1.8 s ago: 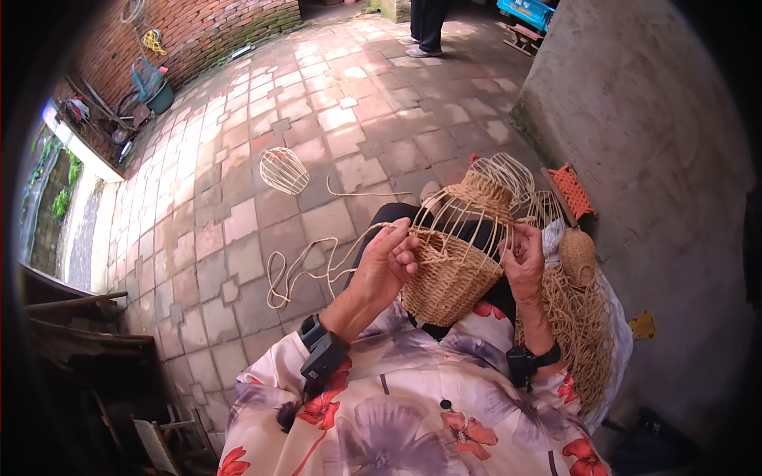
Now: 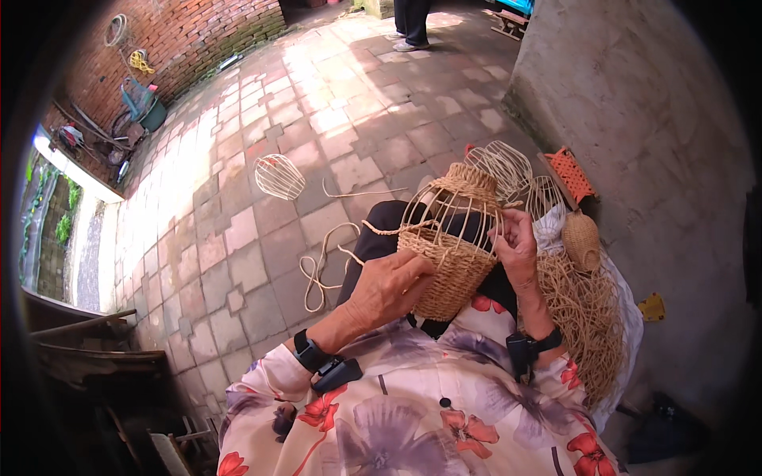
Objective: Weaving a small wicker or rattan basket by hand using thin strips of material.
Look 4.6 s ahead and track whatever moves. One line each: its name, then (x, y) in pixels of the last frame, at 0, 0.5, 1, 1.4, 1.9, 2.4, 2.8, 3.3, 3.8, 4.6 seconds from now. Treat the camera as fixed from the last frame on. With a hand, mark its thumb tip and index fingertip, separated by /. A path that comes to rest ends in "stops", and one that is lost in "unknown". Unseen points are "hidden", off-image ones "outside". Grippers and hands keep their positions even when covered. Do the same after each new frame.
long twisted weaving strand: (345, 244) (341, 243) (331, 241) (332, 236) (335, 235) (345, 228) (328, 239) (324, 238) (334, 229) (376, 231)
left hand: (427, 278)/(426, 269) (439, 282)/(446, 266) (413, 228)/(429, 216) (418, 223)/(426, 213) (408, 229)/(411, 229) (411, 228)/(416, 227) (398, 217)/(398, 219) (399, 206)/(399, 217) (409, 217)/(409, 208) (342, 226)/(342, 216)
right hand: (494, 235)/(503, 213) (487, 226)/(493, 206) (487, 225)/(493, 206) (489, 225)/(494, 207) (486, 224)/(488, 205) (477, 204)/(487, 195) (465, 215)/(481, 190) (469, 219)/(483, 194) (470, 221)/(482, 195) (483, 226)/(490, 197)

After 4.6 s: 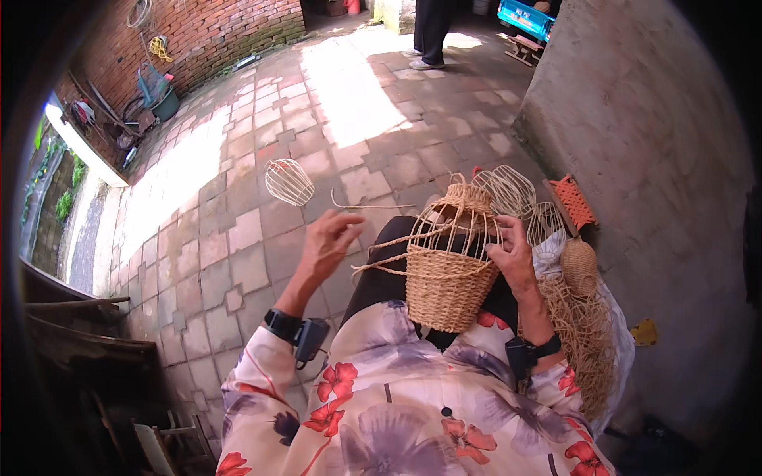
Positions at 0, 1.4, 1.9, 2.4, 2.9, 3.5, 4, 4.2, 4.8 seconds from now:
long twisted weaving strand: (387, 244) (334, 242) (452, 265) (327, 254) (423, 315) (312, 249) (319, 259) (391, 253) (394, 236)
left hand: (354, 236)/(355, 226) (259, 249)/(256, 244) (406, 240)/(405, 238) (250, 259)/(250, 263) (407, 248)/(410, 239) (215, 253)/(211, 253) (399, 255)/(399, 256) (387, 255)/(384, 265) (378, 240)/(377, 241)
right hand: (490, 246)/(498, 218) (489, 248)/(490, 220) (489, 244)/(494, 221) (487, 250)/(492, 220) (492, 254)/(498, 221) (497, 254)/(502, 223) (496, 253)/(502, 225) (495, 252)/(498, 224) (480, 230)/(503, 213)

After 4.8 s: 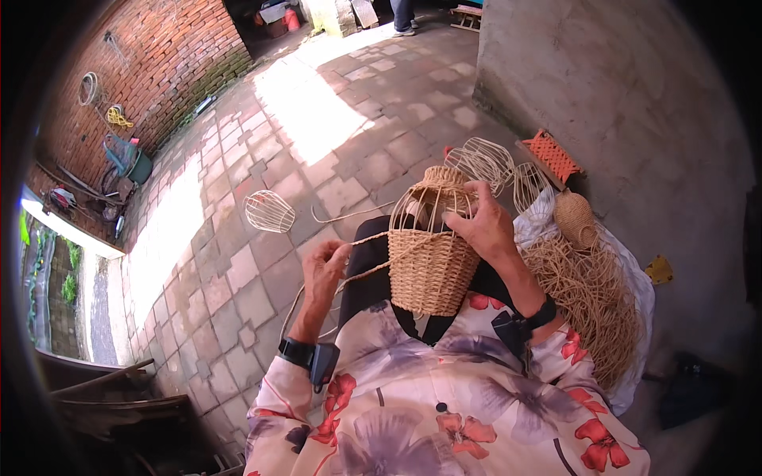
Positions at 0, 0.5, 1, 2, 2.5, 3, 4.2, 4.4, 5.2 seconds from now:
half-woven wicker basket: (433, 242) (423, 245) stops
long twisted weaving strand: (367, 239) (353, 242) (352, 240) (340, 222) (335, 204) (352, 227) (380, 185) (379, 184) (358, 252)
left hand: (351, 247)/(352, 248) (376, 239)/(386, 247) (389, 236)/(396, 228) (384, 234)/(393, 238) (400, 219)/(402, 214) (380, 234)/(387, 225) (383, 205)/(388, 202) (383, 210)/(392, 210) (334, 249)/(346, 254)
right hand: (447, 212)/(469, 189) (430, 225)/(450, 192) (429, 230)/(446, 190) (424, 226)/(436, 195) (426, 225)/(440, 192) (435, 224)/(446, 192) (445, 229)/(447, 196) (445, 230)/(445, 197) (451, 227)/(442, 195)

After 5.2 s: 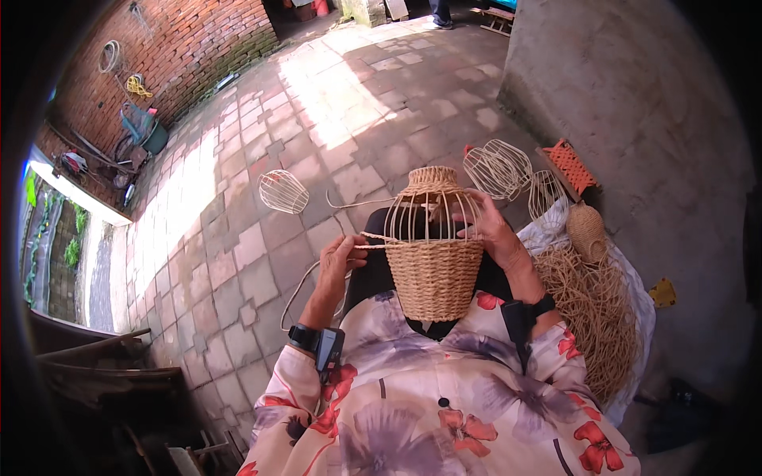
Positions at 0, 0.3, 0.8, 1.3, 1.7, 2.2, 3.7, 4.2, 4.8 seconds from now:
long twisted weaving strand: (373, 243) (362, 245) (370, 248) (369, 254) (314, 262) (310, 268) (394, 271) (368, 282) (405, 278)
left hand: (350, 238)/(360, 244) (331, 240)/(344, 249) (345, 249)/(354, 263) (344, 249)/(336, 251) (384, 238)/(386, 249) (400, 236)/(398, 230) (390, 254)/(392, 248) (386, 234)/(386, 239) (393, 230)/(396, 220)
right hand: (469, 227)/(462, 195) (459, 225)/(451, 199) (449, 203)/(464, 176) (460, 222)/(469, 186) (460, 224)/(468, 185) (459, 231)/(466, 194) (477, 229)/(475, 191) (475, 231)/(475, 195) (472, 222)/(476, 193)

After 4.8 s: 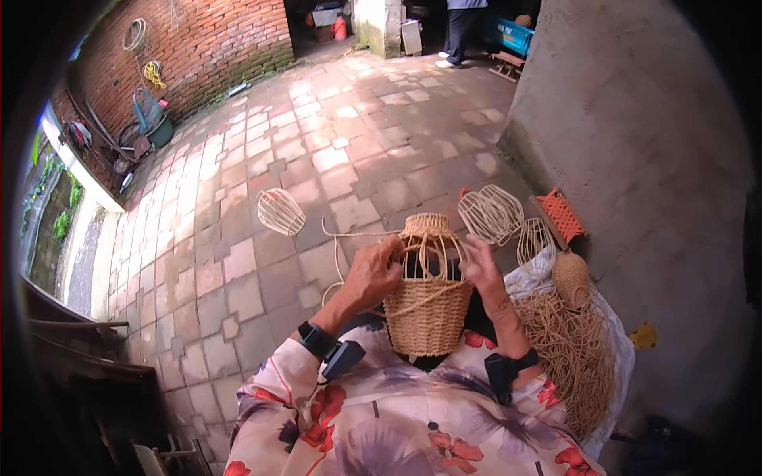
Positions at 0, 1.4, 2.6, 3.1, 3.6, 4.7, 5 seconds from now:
long twisted weaving strand: (399, 311) (402, 301) (374, 314) (333, 298) (350, 282) (469, 334) (393, 270)
left hand: (393, 264)/(397, 255) (385, 283)/(386, 277) (345, 249)/(345, 244) (238, 281)/(236, 272) (319, 282)/(320, 291) (424, 367)/(436, 363) (368, 272)/(369, 271)

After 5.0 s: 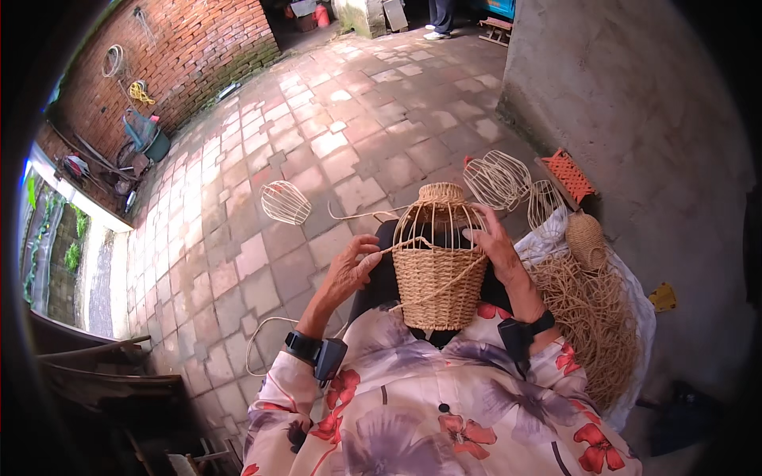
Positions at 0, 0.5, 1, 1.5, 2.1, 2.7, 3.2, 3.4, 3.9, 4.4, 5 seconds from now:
long twisted weaving strand: (399, 245) (376, 263) (381, 241) (435, 196) (449, 211) (356, 242) (374, 208) (418, 214) (393, 243) (410, 235) (397, 249)
left hand: (373, 250)/(374, 249) (362, 265)/(359, 276) (418, 267)/(431, 262) (443, 233)/(440, 220) (434, 238)/(430, 218) (386, 242)/(391, 249) (401, 220)/(397, 226) (423, 227)/(419, 215) (390, 241)/(394, 246) (409, 232)/(403, 228) (395, 247)/(391, 252)
right hand: (469, 232)/(471, 206) (461, 233)/(474, 204) (451, 226)/(476, 198) (447, 231)/(471, 201) (445, 232)/(471, 198) (448, 231)/(474, 199) (450, 231)/(476, 204) (452, 232)/(476, 205) (462, 234)/(475, 206) (469, 240)/(475, 208) (472, 239)/(471, 208)

